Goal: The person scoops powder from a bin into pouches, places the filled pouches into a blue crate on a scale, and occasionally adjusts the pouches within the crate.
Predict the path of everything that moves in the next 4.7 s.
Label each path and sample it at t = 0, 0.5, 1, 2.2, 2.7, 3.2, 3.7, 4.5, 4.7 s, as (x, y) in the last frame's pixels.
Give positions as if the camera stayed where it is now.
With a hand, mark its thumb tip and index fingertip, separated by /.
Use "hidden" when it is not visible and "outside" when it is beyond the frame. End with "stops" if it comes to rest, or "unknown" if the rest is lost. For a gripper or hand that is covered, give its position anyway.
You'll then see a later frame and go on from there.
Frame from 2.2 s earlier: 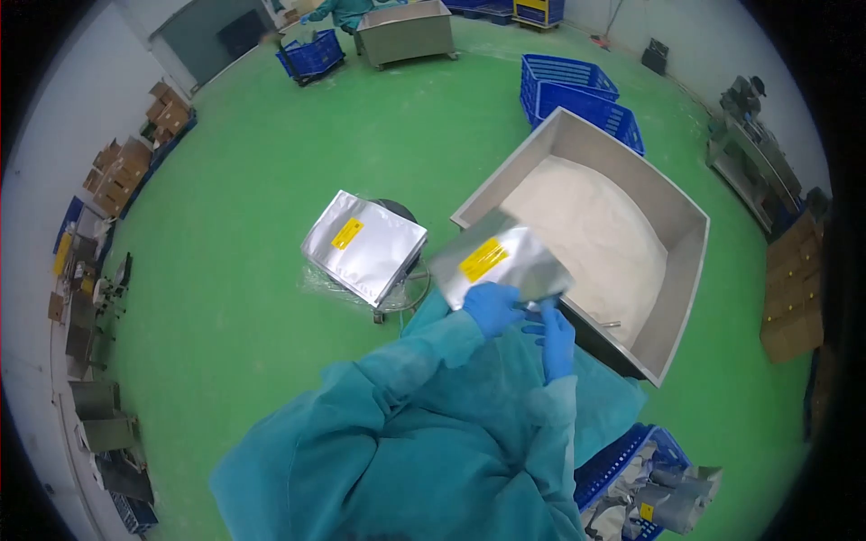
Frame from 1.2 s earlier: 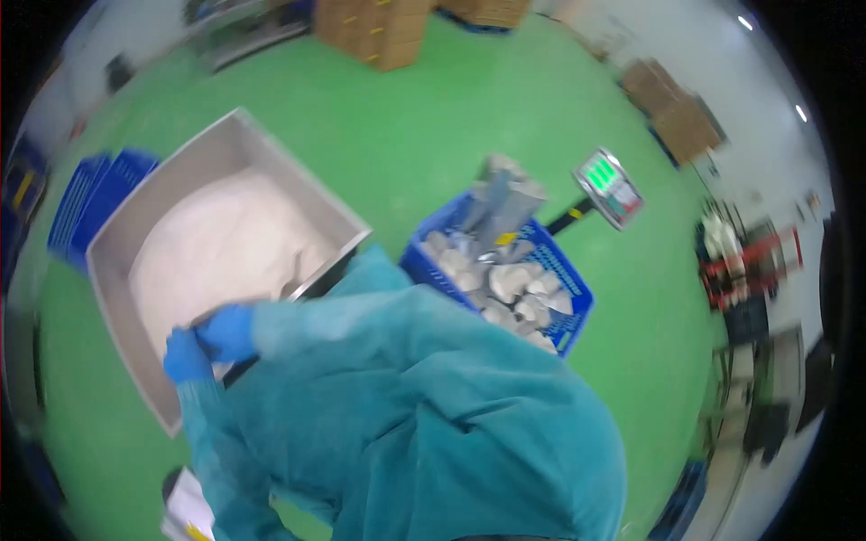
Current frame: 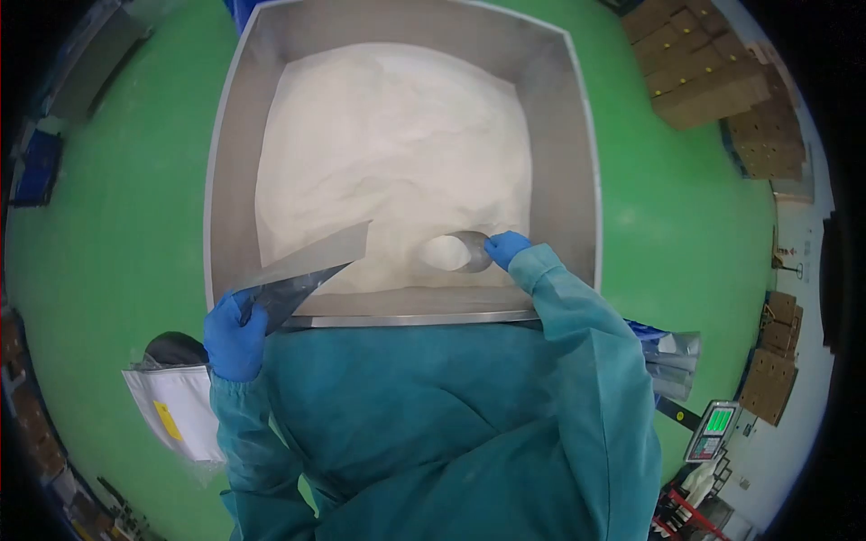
silver foil pouch with yellow label: (300, 275) (392, 326) (417, 311) (377, 208) (367, 207) (403, 235) (358, 243) (360, 221) (360, 240)
metal scoop: (457, 252) (614, 313) (703, 402) (441, 228) (413, 256) (433, 197) (328, 113) (367, 154) (336, 207)
left hand: (257, 308)/(254, 290) (311, 382)/(315, 348) (336, 358)/(334, 323) (356, 237)/(349, 217) (349, 238)/(341, 223) (390, 230)/(385, 219) (373, 267)/(375, 256) (338, 222)/(339, 210) (335, 220)/(337, 207)
right hand: (488, 245)/(493, 250) (627, 331)/(617, 330) (712, 417)/(710, 417) (449, 244)/(441, 228) (423, 258)/(422, 251) (481, 180)/(485, 166) (355, 107)/(366, 102) (412, 130)/(416, 124) (368, 182)/(375, 177)

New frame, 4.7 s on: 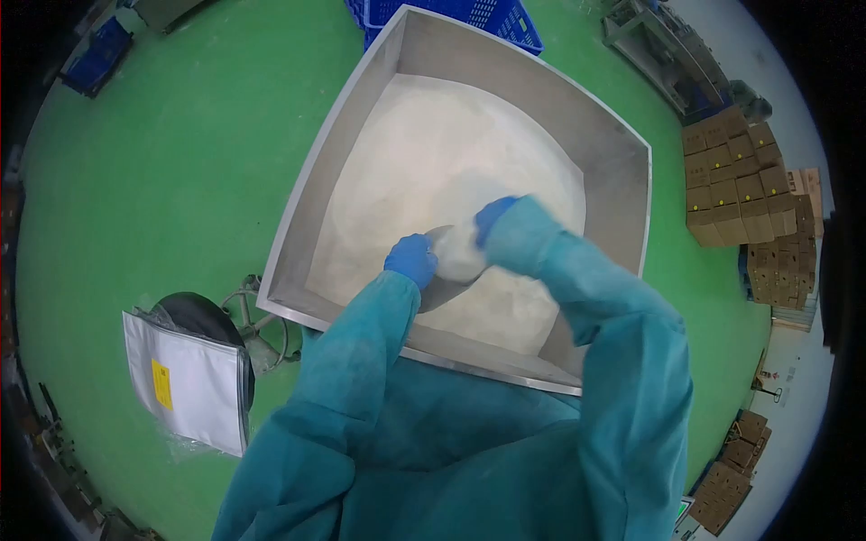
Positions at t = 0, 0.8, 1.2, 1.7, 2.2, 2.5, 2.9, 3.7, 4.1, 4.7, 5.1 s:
silver foil pouch with yellow label: (444, 280) (442, 268) (450, 266) (453, 272) (456, 279) (455, 275) (441, 282) (493, 372) (519, 411) outside (624, 479)
metal scoop: (460, 250) (478, 225) (486, 215) (493, 221) (467, 232) (509, 223) hidden hidden hidden (533, 322) (533, 322)
left hand: (429, 254)/(430, 241) (437, 286)/(436, 268) (424, 260)/(424, 249) (431, 273)/(431, 266) (432, 286)/(435, 278) (430, 272)/(430, 262) (420, 275)/(426, 269) (456, 380)/(451, 374) (554, 429)/(579, 399) (383, 362)/(388, 337) (342, 374)/(344, 352)
right hand: (489, 237)/(492, 235) (433, 228)/(435, 223) (515, 205)/(518, 198) (494, 225)/(494, 217) (490, 226)/(498, 229) (542, 220)/(553, 220) (548, 336)/(555, 327) (539, 391)/(543, 378) (543, 424)/(544, 412) outside (639, 481)/(641, 477)

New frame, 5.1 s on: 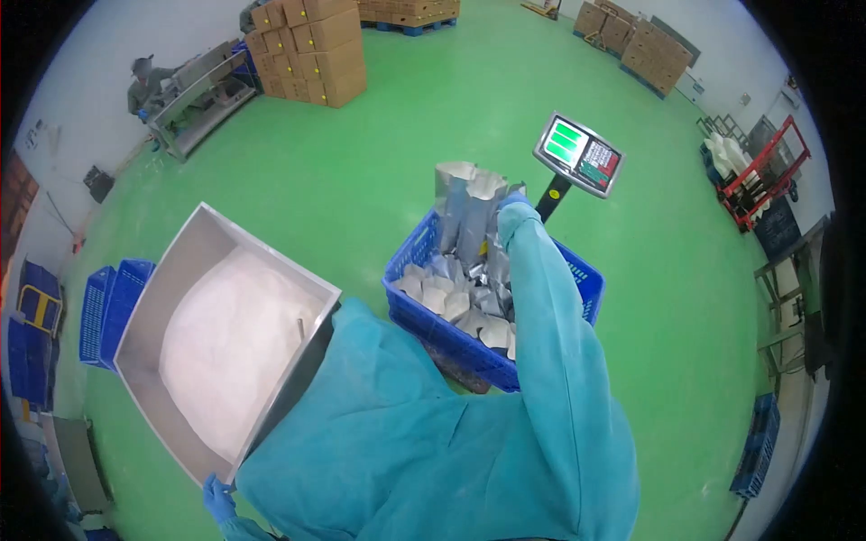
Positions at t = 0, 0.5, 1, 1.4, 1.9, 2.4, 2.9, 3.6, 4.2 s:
silver foil pouch with yellow label: outside outside outside outside (250, 507) (232, 508) (230, 430) (203, 403) (211, 419)
metal scoop: (300, 333) (300, 333) (300, 333) (300, 333) (300, 333) (300, 333) (300, 333) (304, 364) (211, 353)
left hand: (214, 482)/(212, 476) (268, 402)/(275, 386) (252, 533)/(248, 539) outside (250, 506)/(249, 514) (255, 475)/(244, 471) (258, 452)/(249, 443) (221, 418)/(213, 409) (235, 413)/(232, 411)
right hand: (507, 206)/(509, 200) (385, 322)/(380, 307) (297, 413)/(292, 399) (304, 428)/(300, 417) (264, 469)/(265, 462) (277, 496)/(267, 494) (242, 456)/(239, 449) (292, 355)/(297, 345) (215, 358)/(217, 355)

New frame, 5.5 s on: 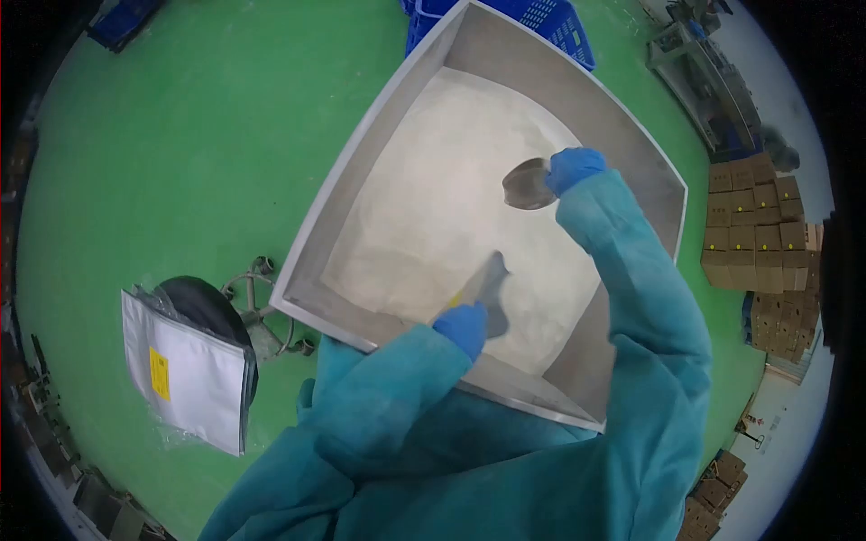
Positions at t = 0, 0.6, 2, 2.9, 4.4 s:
silver foil pouch with yellow label: (483, 298) (482, 286) (479, 298) (469, 315) (497, 318)
metal scoop: (529, 185) (473, 228) (452, 244) (557, 240) (536, 331)
left hand: (478, 323)/(476, 313) (474, 311)/(470, 299) (476, 324)/(473, 300) (463, 332)/(463, 322) (455, 320)/(453, 314)
right hand: (546, 183)/(553, 183) (504, 229)/(504, 224) (482, 246)/(480, 244) (582, 253)/(590, 242) (534, 330)/(533, 328)

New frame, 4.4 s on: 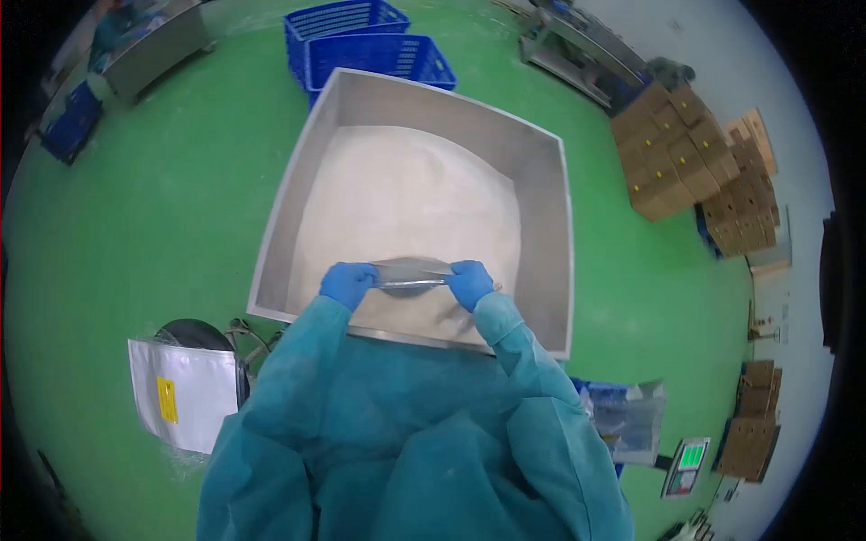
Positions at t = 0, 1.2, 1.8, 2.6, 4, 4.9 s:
silver foil pouch with yellow label: (410, 276) (652, 492) (587, 456) (600, 455) stops
silver foil pouch with yellow label: (185, 394) (189, 388) (226, 400) (448, 375) (450, 312) (380, 270)
left hand: (378, 286)/(377, 284) (250, 405)/(234, 397) (313, 427)/(298, 421) (478, 462)/(474, 464) (468, 372)/(460, 362) (398, 289)/(398, 278)
right hand: (442, 276)/(445, 279) (690, 511)/(693, 507) (636, 454)/(634, 455) (517, 459)/(519, 443) (662, 476)/(662, 474) (655, 451)/(652, 459)

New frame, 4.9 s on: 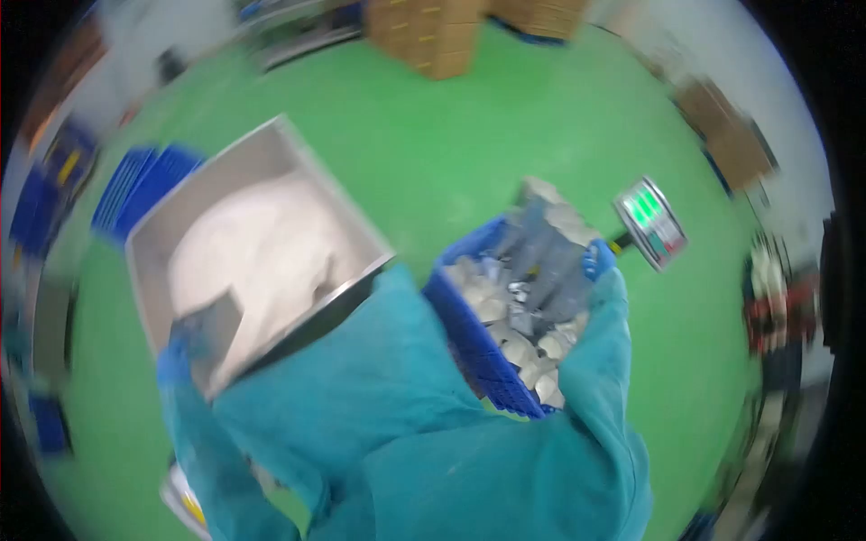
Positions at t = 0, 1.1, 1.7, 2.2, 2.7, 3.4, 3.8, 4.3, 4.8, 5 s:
silver foil pouch with yellow label: (210, 331) (239, 338) (236, 344) (237, 318) (230, 319) (233, 341) (231, 312) (232, 317) (229, 335) (235, 327)
metal scoop: (325, 281) (257, 190) (242, 291) (221, 274) (217, 300) (225, 285) (230, 278) (201, 302) (238, 317) (248, 321)
left hand: (185, 340)/(187, 333) (249, 333)/(250, 334) (246, 331)/(247, 328) (225, 321)/(230, 320) (227, 327)/(229, 327) (241, 332)/(242, 328) (226, 327)/(224, 320) (229, 330)/(230, 328) (238, 328)/(241, 326) (239, 330)/(241, 326)
right hand: (590, 240)/(594, 250) (258, 184)/(263, 180) (240, 296)/(242, 293) (217, 256)/(217, 249) (210, 282)/(213, 281) (251, 306)/(251, 303) (226, 260)/(229, 254) (194, 300)/(196, 295) (250, 318)/(250, 315) (251, 310)/(252, 308)

